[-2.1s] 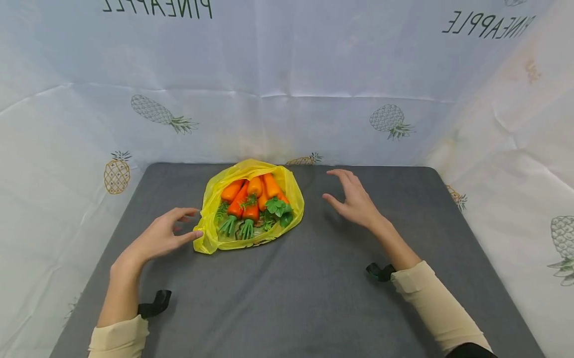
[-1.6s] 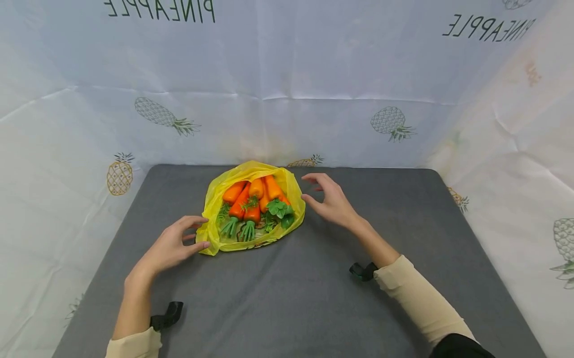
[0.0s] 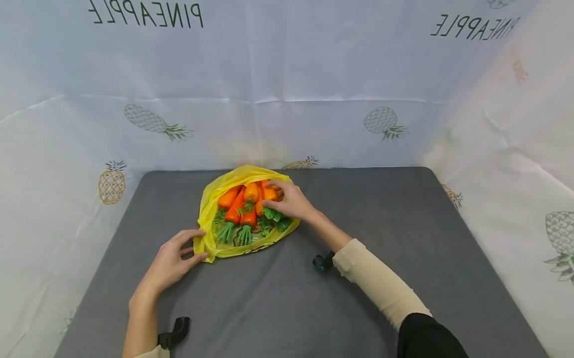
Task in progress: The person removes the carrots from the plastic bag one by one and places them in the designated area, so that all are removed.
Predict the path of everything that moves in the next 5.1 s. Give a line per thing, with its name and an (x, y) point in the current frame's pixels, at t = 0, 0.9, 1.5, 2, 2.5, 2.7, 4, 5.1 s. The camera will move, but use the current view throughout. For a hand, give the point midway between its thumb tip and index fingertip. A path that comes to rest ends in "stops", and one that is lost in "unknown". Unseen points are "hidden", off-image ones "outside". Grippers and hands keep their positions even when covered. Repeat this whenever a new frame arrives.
orange carrot with broad leaves: (269, 193) (275, 193) (283, 194) (297, 183) (313, 179) (315, 180) (309, 181) (309, 181)
right hand: (262, 195) (270, 195) (283, 200) (300, 190) (314, 183) (315, 183) (309, 187) (297, 180)

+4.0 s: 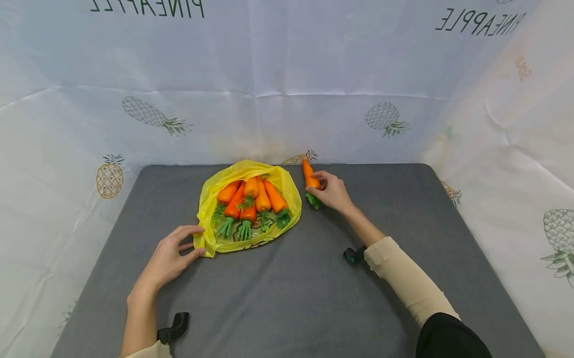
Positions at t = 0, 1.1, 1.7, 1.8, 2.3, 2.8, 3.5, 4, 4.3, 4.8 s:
orange carrot with broad leaves: (275, 197) (275, 197) (275, 197) (275, 197) (275, 197) (275, 198) (275, 197) (279, 196) (282, 198) (288, 200)
right hand: (309, 183) (298, 176) (279, 188) (277, 190) (275, 198) (272, 203) (271, 203) (276, 201) (279, 204) (285, 206)

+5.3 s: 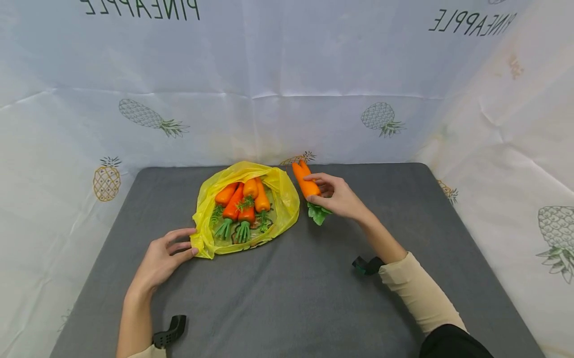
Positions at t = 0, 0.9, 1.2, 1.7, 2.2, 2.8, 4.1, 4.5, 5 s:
orange carrot with broad leaves: (307, 184) (326, 179) stops
right hand: (306, 189) (325, 182) (325, 183) (324, 183) (324, 183) (325, 180) (305, 167) (295, 168) (278, 171)

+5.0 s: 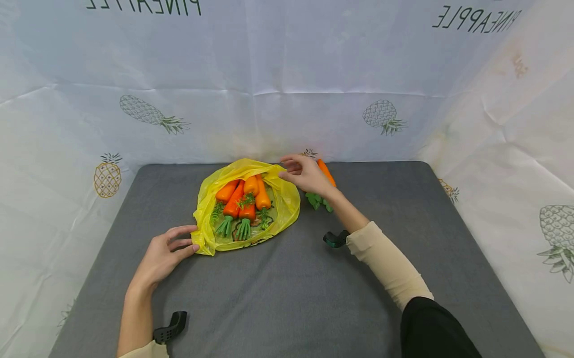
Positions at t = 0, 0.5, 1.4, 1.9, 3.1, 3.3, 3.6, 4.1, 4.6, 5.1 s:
orange carrot with frilly leaves: (251, 186) (251, 186) (250, 186) (250, 189) (255, 193) (256, 197) (260, 202) (285, 185) (308, 173) (327, 169)
right hand: (279, 169) (259, 176) (243, 185) (241, 191) (247, 200) (249, 206) (255, 212) (282, 197) (307, 186) (327, 179)

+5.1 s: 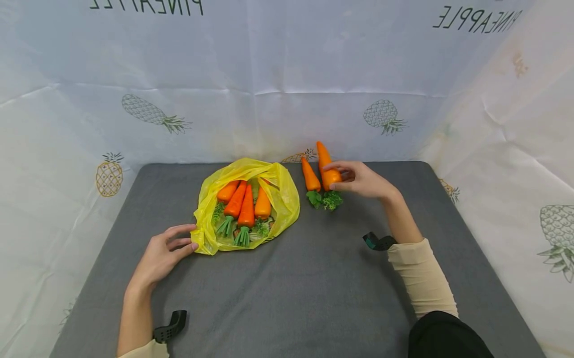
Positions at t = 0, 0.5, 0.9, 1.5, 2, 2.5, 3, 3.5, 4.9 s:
orange carrot with frilly leaves: (328, 168) (340, 170) (339, 176) stops
right hand: (328, 179) (339, 178) (340, 182) (341, 182) (343, 181) (346, 174) (332, 170) (308, 176) (265, 201)

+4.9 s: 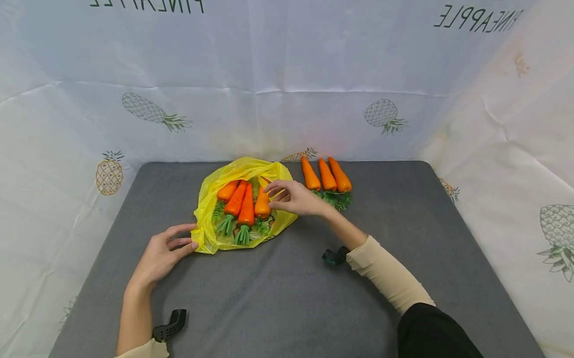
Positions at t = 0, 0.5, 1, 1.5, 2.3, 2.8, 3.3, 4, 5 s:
orange carrot with feathery leaves: (262, 203) (262, 203) (262, 202) (261, 200) (261, 200) (261, 202) (265, 204) (287, 195) (340, 168)
right hand: (266, 200) (260, 206) (256, 209) (252, 211) (253, 210) (255, 214) (263, 217) (286, 207) (343, 177)

